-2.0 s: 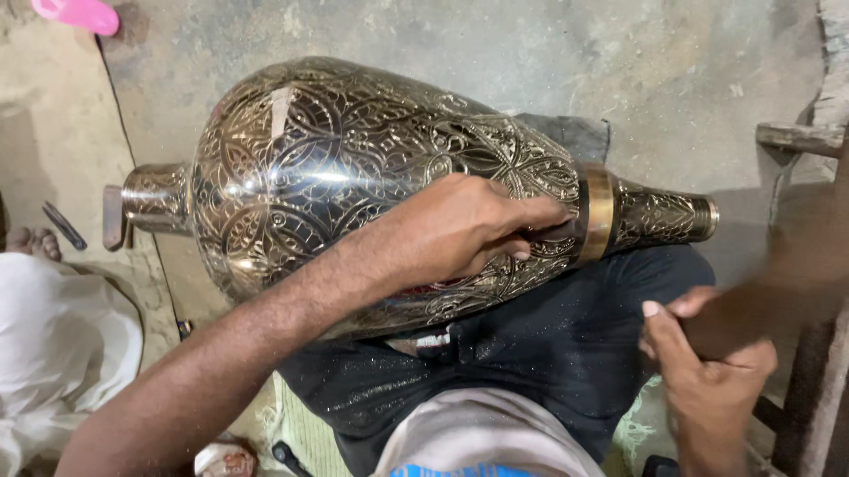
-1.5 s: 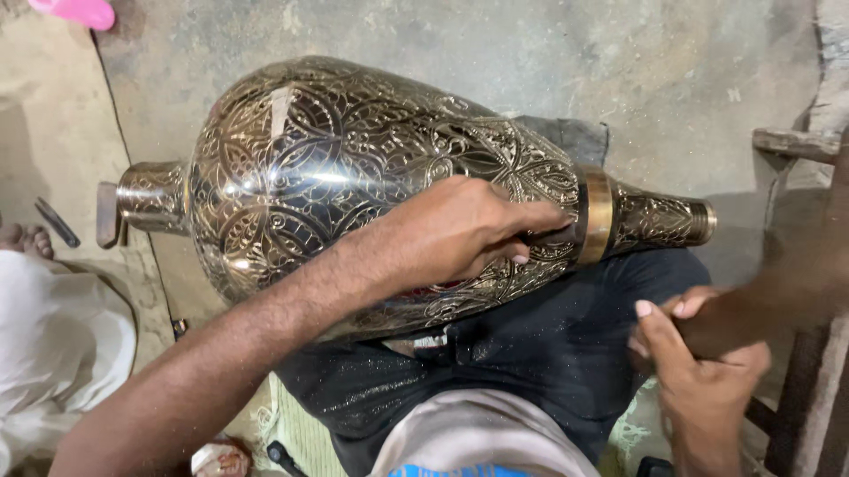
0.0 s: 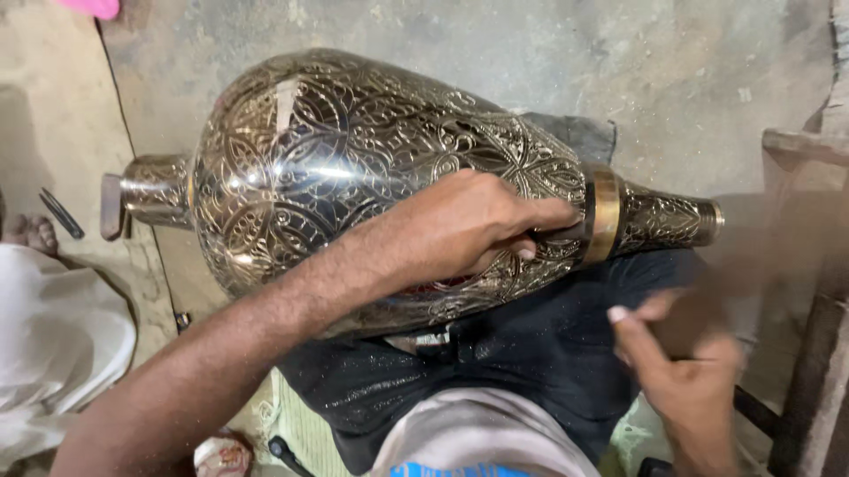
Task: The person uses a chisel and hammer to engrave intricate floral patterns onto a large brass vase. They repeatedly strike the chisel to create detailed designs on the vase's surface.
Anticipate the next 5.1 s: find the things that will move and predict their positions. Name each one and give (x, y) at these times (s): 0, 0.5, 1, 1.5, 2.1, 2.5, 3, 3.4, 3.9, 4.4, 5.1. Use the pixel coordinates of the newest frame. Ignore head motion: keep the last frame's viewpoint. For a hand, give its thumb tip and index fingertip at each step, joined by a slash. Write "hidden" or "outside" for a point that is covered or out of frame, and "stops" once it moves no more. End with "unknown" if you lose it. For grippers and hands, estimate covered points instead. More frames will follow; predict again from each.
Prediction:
wooden mallet stick: (743, 272) (661, 258) (690, 266) (737, 261) (711, 249) (642, 254) (604, 243) (752, 225) (664, 243) (710, 245) (648, 251)
small metal chisel: (564, 231) (560, 240) (563, 228) (561, 227) (550, 236) (553, 234) (545, 235) (549, 232) (551, 238) (547, 235) (537, 238)
left hand: (537, 240)/(574, 219) (530, 257)/(562, 230) (536, 252)/(567, 216) (529, 245)/(566, 215) (529, 249)/(559, 218) (517, 236)/(560, 216) (522, 256)/(544, 223) (516, 233)/(548, 222) (521, 245)/(555, 221) (523, 237)/(549, 224) (521, 254)/(547, 225)
right hand: (621, 318)/(646, 314) (609, 317)/(631, 324) (608, 313)/(625, 315) (619, 311)/(643, 304) (625, 310)/(640, 306) (597, 322)/(617, 315) (590, 321)/(607, 313) (624, 305)/(643, 301) (611, 307)/(627, 302) (621, 298)/(637, 299) (609, 295)/(623, 298)

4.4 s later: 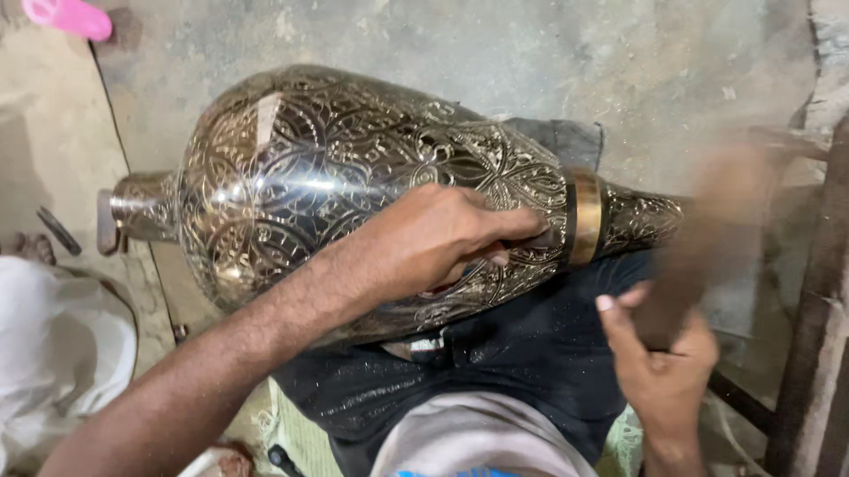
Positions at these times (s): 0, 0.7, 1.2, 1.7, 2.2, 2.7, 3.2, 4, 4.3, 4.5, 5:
wooden mallet stick: (700, 245) (639, 252) (699, 245) (743, 246) (753, 241) (719, 253) (746, 234) (577, 243) (667, 247) (565, 236) (585, 226)
small metal chisel: (533, 240) (523, 244) (528, 239) (522, 243) (525, 239) (519, 239) stops
left hand: (509, 243)/(535, 229) (507, 260)/(532, 230) (505, 256)/(524, 229) (501, 263)/(519, 234) (498, 262)/(518, 229) (498, 261)/(516, 231) (493, 256)/(509, 229) (499, 254)/(516, 231) (495, 260)/(517, 230) (492, 247)/(517, 230) (490, 245)/(517, 225)
right hand: (613, 300)/(629, 301) (601, 297)/(615, 300) (616, 291)/(630, 292) (609, 298)/(622, 300) (614, 297)/(637, 295) (595, 297)/(601, 301) (603, 298)/(615, 296) (570, 304)/(585, 297) (599, 293)/(612, 295) (568, 301)/(584, 297) (571, 302)/(584, 289)

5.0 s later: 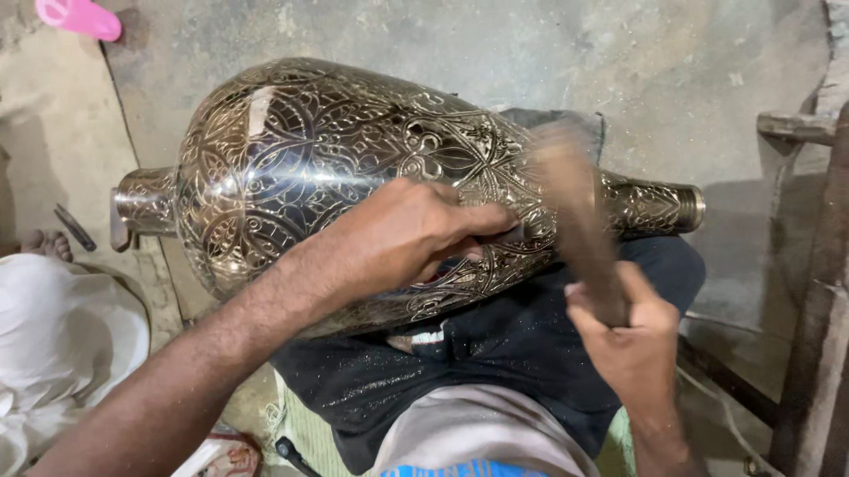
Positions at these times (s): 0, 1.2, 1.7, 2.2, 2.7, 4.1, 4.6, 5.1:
wooden mallet stick: (581, 223) (663, 258) (733, 292) (598, 250) (638, 199) (524, 148) (556, 13) (465, 151)
small metal chisel: (504, 235) (503, 237) (502, 243) (251, 193) (377, 197) (406, 204) (402, 185) (390, 198)
left hand: (481, 242)/(508, 221) (479, 249)/(502, 227) (472, 254)/(496, 234) (284, 216)/(246, 166) (390, 221)/(372, 169) (409, 220)/(406, 190) (406, 216)/(393, 173) (393, 209)/(401, 184)
right hand: (567, 300)/(581, 287) (580, 282)/(591, 287) (596, 289)/(623, 289) (603, 308)/(617, 300) (627, 288)/(633, 262) (642, 167)/(603, 133) (594, 138)/(591, 108) (599, 170)/(572, 118)

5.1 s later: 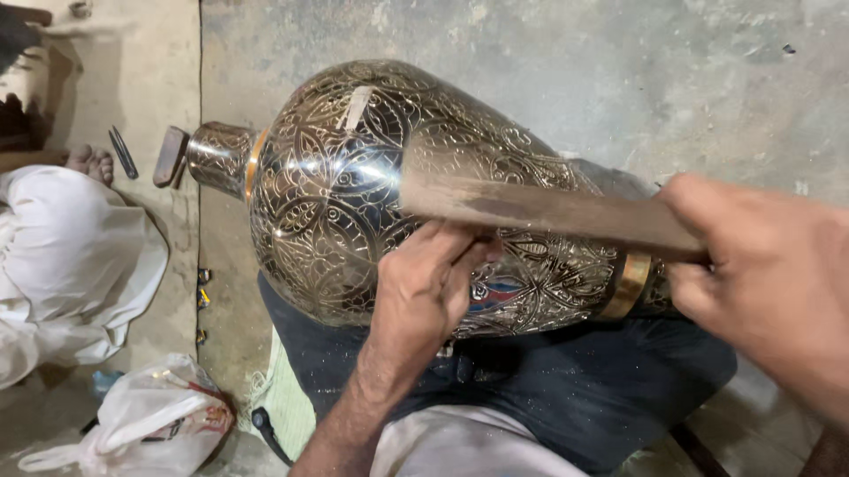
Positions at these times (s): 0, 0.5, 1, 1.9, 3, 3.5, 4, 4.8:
wooden mallet stick: (550, 212) (544, 207) (646, 130) (525, 160) (550, 139) (501, 209) (490, 206) (503, 155)
small metal chisel: (478, 238) (475, 240) (473, 238) (466, 228) (458, 240) (450, 253) (451, 248) (442, 242)
left hand: (476, 248)/(493, 230) (454, 259)/(480, 225) (476, 259)/(474, 224) (462, 248)/(471, 221) (468, 251)/(462, 216) (460, 248)/(471, 223) (450, 255)/(461, 229) (444, 261)/(449, 222)
right hand: (674, 266)/(663, 214) (656, 262)/(649, 218) (653, 245)/(656, 211) (659, 256)/(655, 193) (633, 240)/(636, 190) (647, 259)/(648, 233) (637, 232)/(638, 221) (649, 240)/(653, 194)

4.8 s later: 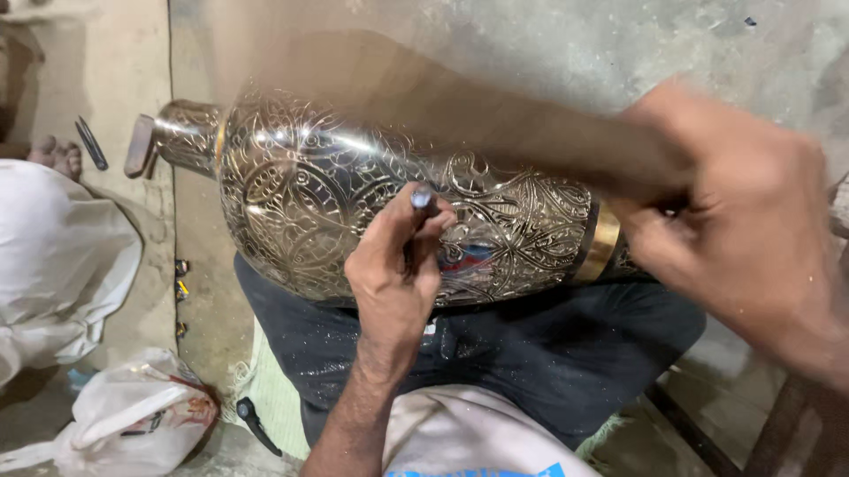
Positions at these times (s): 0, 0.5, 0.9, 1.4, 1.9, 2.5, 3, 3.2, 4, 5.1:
wooden mallet stick: (471, 119) (448, 110) (438, 198) (729, 136) (697, 231) (709, 170) (683, 177) (706, 214) (586, 220) (593, 198)
small metal chisel: (417, 215) (411, 216) (407, 245) (358, 156) (508, 170) (520, 180) (520, 187) (517, 190) (493, 196) (502, 182)
left hand: (420, 235)/(422, 194) (421, 228)/(418, 197) (430, 218)/(419, 209) (388, 180)/(373, 144) (508, 195)/(528, 159) (507, 200)/(531, 163) (501, 210)/(518, 178) (496, 212)/(511, 184) (497, 210)/(492, 196) (499, 200)/(505, 177)
right hand: (616, 197)/(617, 148) (602, 188)/(599, 146) (607, 192)/(582, 161) (632, 230)/(674, 182) (641, 325)/(659, 293) (670, 275)/(690, 254) (649, 265)/(664, 241) (648, 272)/(666, 254) (645, 278)/(661, 251) (641, 257)/(659, 234)

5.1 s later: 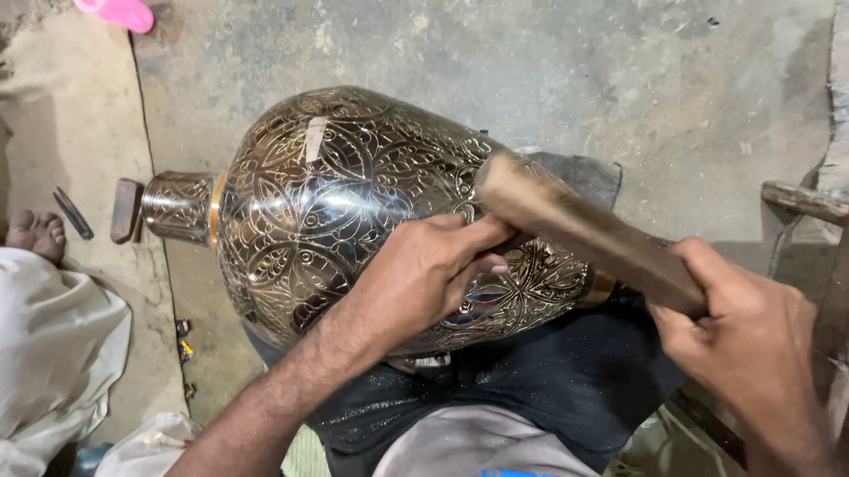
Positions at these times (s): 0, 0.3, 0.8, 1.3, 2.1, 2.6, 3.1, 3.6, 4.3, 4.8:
wooden mallet stick: (593, 235) (781, 179) (615, 226) (576, 221) (765, 170) (749, 165) (622, 229) (611, 226) (785, 168) (671, 161)
small metal chisel: (508, 242) (520, 237) (515, 234) (504, 239) (503, 240) (497, 235) (497, 243) (485, 240) (477, 237) (469, 234)
left hand: (507, 262)/(509, 235) (508, 265)/(518, 224) (503, 263)/(512, 218) (497, 260)/(502, 227) (487, 265)/(500, 226) (487, 263)/(496, 220) (483, 269)/(489, 231) (484, 266)/(479, 227) (474, 265)/(474, 222) (466, 256)/(469, 219)
right hand: (647, 292)/(662, 269) (639, 276)/(657, 274) (651, 293)/(668, 262) (639, 290)/(650, 261) (638, 272)/(652, 260) (624, 268)/(634, 269) (646, 285)/(650, 271) (648, 290)/(660, 261) (631, 261)/(647, 253) (616, 257)/(645, 239)

